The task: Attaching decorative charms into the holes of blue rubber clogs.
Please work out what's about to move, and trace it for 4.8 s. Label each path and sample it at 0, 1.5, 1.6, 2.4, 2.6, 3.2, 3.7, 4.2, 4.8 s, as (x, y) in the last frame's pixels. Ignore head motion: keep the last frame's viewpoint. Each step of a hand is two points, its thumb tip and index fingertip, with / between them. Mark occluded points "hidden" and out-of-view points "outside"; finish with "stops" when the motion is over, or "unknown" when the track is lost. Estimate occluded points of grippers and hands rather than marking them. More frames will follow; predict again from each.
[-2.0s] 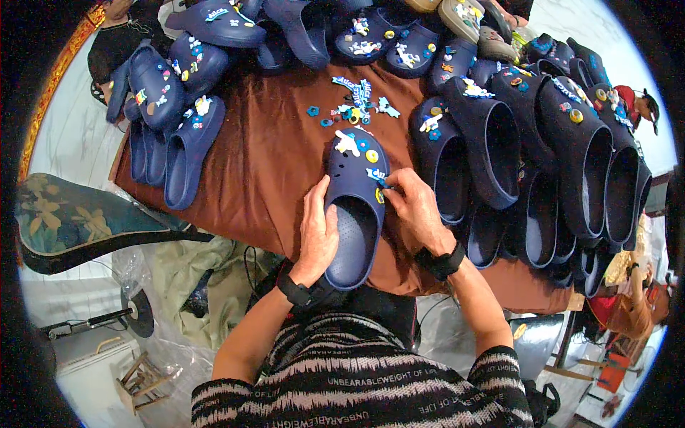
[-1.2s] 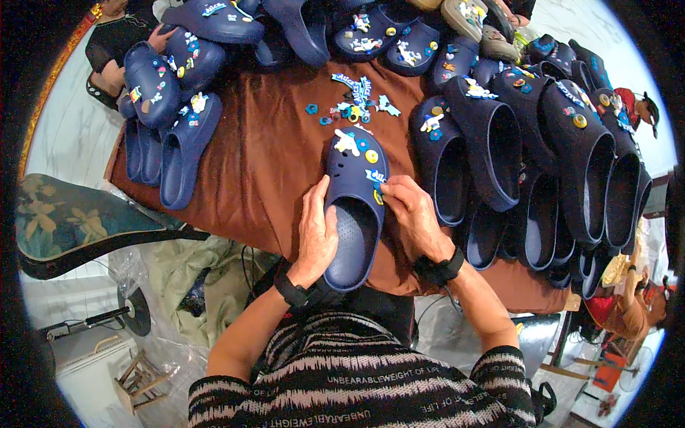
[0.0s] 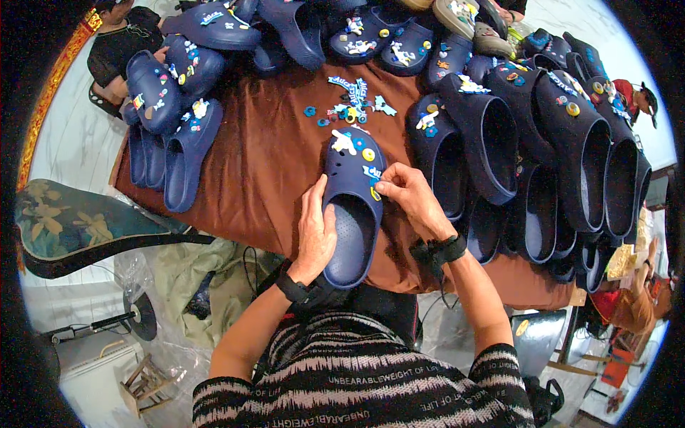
round blue charm: hidden (356, 122) (357, 123) hidden hidden hidden hidden (357, 145) hidden
right hand: (377, 188)/(382, 187) (364, 117)/(363, 123) (362, 122)/(361, 127) (344, 152)/(347, 149) (342, 150)/(346, 144) (349, 151)/(353, 137) (341, 152)/(346, 144) (344, 155)/(348, 147) (344, 140)/(349, 140)

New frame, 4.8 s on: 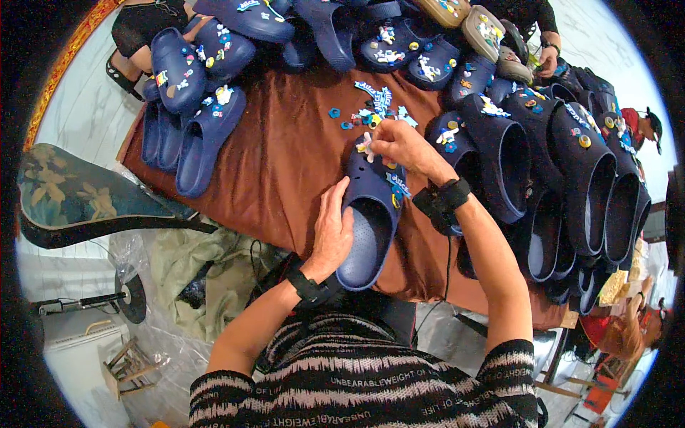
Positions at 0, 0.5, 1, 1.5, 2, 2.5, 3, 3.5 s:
white and light-blue figure charm: (406, 116) (406, 116) (406, 116) (406, 116) (406, 116) (398, 113) (390, 116) (386, 118)
right hand: (368, 145)/(372, 145) (362, 154)/(367, 149) (365, 154)/(372, 154) (365, 151)/(371, 145) (380, 144)/(387, 143) (400, 118)/(396, 109) (390, 123)/(391, 112) (395, 124)/(391, 116)

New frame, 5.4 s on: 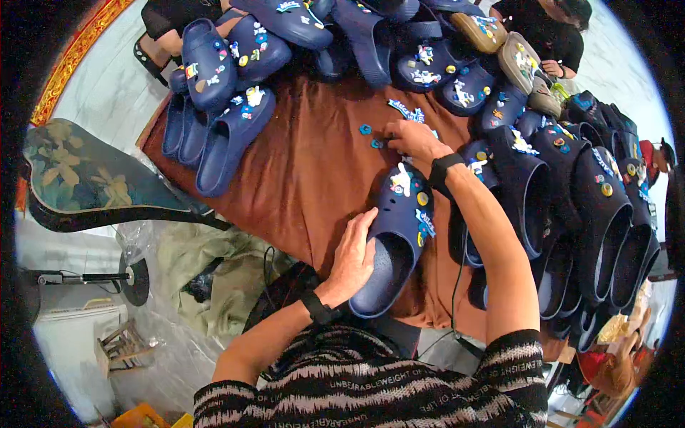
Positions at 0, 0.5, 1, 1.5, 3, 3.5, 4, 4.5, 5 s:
small red charm: hidden (410, 164) (397, 196) hidden (393, 200) (393, 200) (393, 200) (393, 200) hidden
blue flower-shaped charm: (365, 129) (365, 129) (365, 129) (365, 129) (364, 127) (371, 137) (377, 146) (384, 172) (393, 205)
right hand: (393, 144)/(385, 135) (412, 162)/(410, 171) (396, 191)/(400, 198) (391, 200)/(409, 199) (409, 138)/(403, 136) (409, 140)/(406, 135) (391, 145)/(393, 142) (406, 152)/(409, 152) (393, 197)/(400, 199)

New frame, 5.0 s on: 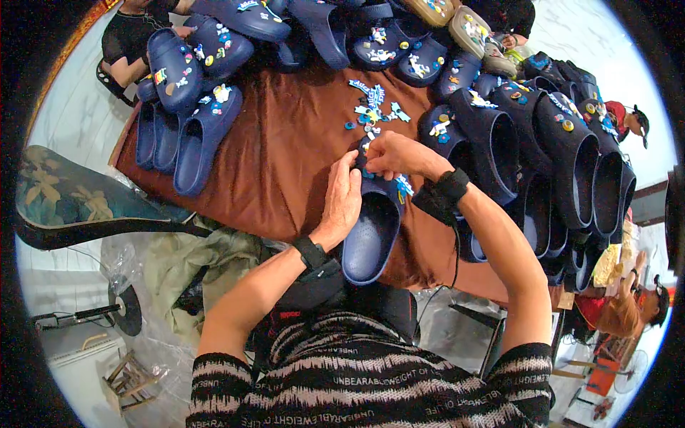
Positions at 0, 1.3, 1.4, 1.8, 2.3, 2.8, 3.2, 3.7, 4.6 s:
blue flower-shaped charm: (367, 173) hidden hidden (339, 174) (359, 159) (366, 168) hidden hidden (365, 174)
left hand: (355, 171)/(354, 154) (347, 170)/(349, 160) (343, 170)/(346, 160) (334, 166)/(334, 140) (349, 153)/(348, 135) (354, 179)/(353, 161) (354, 179)/(357, 160) (354, 178)/(358, 161) (354, 173)/(359, 168)
right hand: (366, 166)/(373, 169) (363, 168)/(377, 176) (364, 167)/(377, 173) (345, 165)/(344, 159) (362, 162)/(365, 156) (375, 172)/(372, 162) (368, 176)/(368, 172) (372, 183)/(372, 180) (385, 176)/(374, 171)

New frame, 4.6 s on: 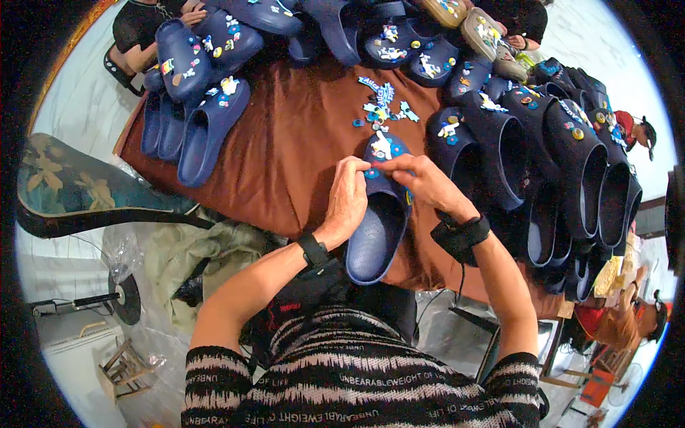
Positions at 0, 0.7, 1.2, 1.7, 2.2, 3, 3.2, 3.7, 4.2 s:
left hand: (360, 171)/(365, 166) (377, 189)/(368, 169) (376, 187)/(367, 169) (375, 187)/(368, 166) (373, 188)/(371, 165) (379, 195)/(377, 160) (377, 196)/(377, 164) (370, 194)/(374, 162) (359, 190)/(373, 156)
right hand: (391, 176)/(381, 170) (377, 166)/(376, 162) (374, 169)/(378, 164) (422, 191)/(417, 185) (412, 214)/(405, 198) (409, 211)/(417, 185) (389, 221)/(405, 188) (387, 224)/(407, 190) (379, 214)/(409, 183)

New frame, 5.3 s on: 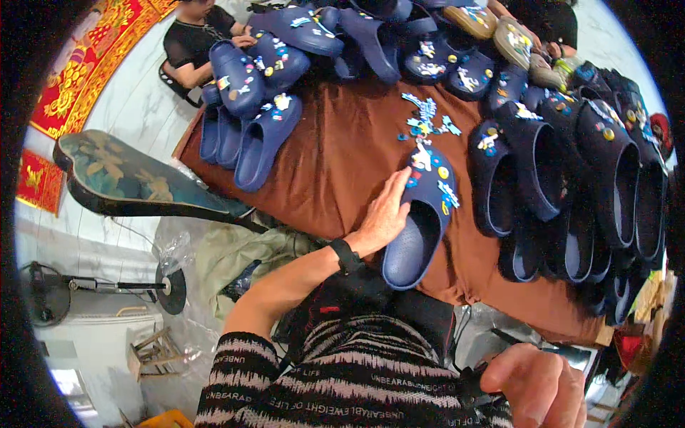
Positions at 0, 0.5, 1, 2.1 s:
navy rubber clog with charms: (421, 216) (447, 209) (450, 209) (349, 158)
small blue charm: (445, 199) hidden hidden (375, 145)
round blue charm: (436, 162) (463, 158) (466, 158) (375, 110)
small red charm: (415, 173) hidden hidden (349, 118)
blue flower-shaped charm: (412, 182) (445, 175) (446, 177) (343, 125)
left hand: (404, 204)/(406, 167) (438, 198)/(440, 162) (441, 200)/(438, 164) (334, 150)/(333, 123)

